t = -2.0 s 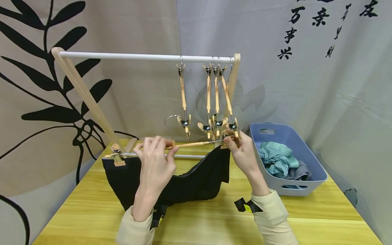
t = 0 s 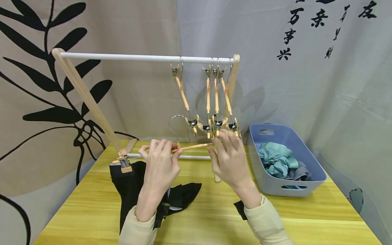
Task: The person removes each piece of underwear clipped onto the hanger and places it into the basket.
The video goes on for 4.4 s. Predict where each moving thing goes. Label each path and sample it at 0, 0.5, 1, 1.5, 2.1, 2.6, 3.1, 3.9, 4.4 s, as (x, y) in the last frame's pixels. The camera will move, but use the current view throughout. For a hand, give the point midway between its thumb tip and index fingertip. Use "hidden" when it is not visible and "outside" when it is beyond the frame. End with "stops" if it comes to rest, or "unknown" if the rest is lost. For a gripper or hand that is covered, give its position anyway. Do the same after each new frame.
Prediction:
black underwear: (136, 191) (136, 191) (136, 191) (160, 197) (159, 191) (159, 191) (159, 191) (164, 203) (164, 203)
wooden clip hanger: (178, 149) (181, 150) (184, 152) (189, 151) (194, 150) (195, 150) (195, 150) (195, 150) (191, 152)
left hand: (177, 150) (181, 153) (181, 154) (160, 146) (145, 143) (147, 145) (147, 146) (147, 145) (175, 152)
right hand: (206, 142) (191, 150) (192, 151) (197, 150) (202, 148) (203, 149) (203, 148) (203, 150) (199, 151)

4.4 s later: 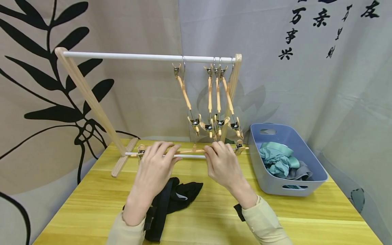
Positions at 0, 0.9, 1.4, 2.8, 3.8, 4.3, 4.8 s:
black underwear: (168, 202) (168, 202) (162, 203) (222, 153) (283, 150) (278, 151) (296, 151)
wooden clip hanger: (193, 151) (183, 151) (180, 149) (154, 141) (145, 135) (138, 126) (136, 117)
left hand: (176, 152) (166, 153) (163, 153) (137, 146) (128, 141) (120, 134) (117, 125)
right hand: (201, 150) (183, 165) (149, 204) (229, 144) (297, 143) (289, 147) (266, 136)

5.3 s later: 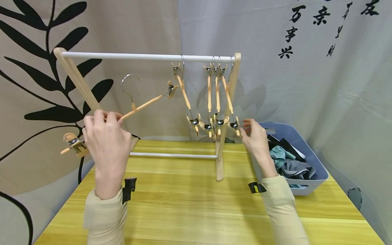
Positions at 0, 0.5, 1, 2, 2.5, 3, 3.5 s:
wooden clip hanger: (134, 111) (136, 108) (135, 104) (136, 87) (142, 84) (149, 87) (155, 92)
left hand: (117, 119) (119, 116) (117, 111) (117, 96) (125, 93) (133, 97) (141, 102)
right hand: (237, 125) (221, 123) stops

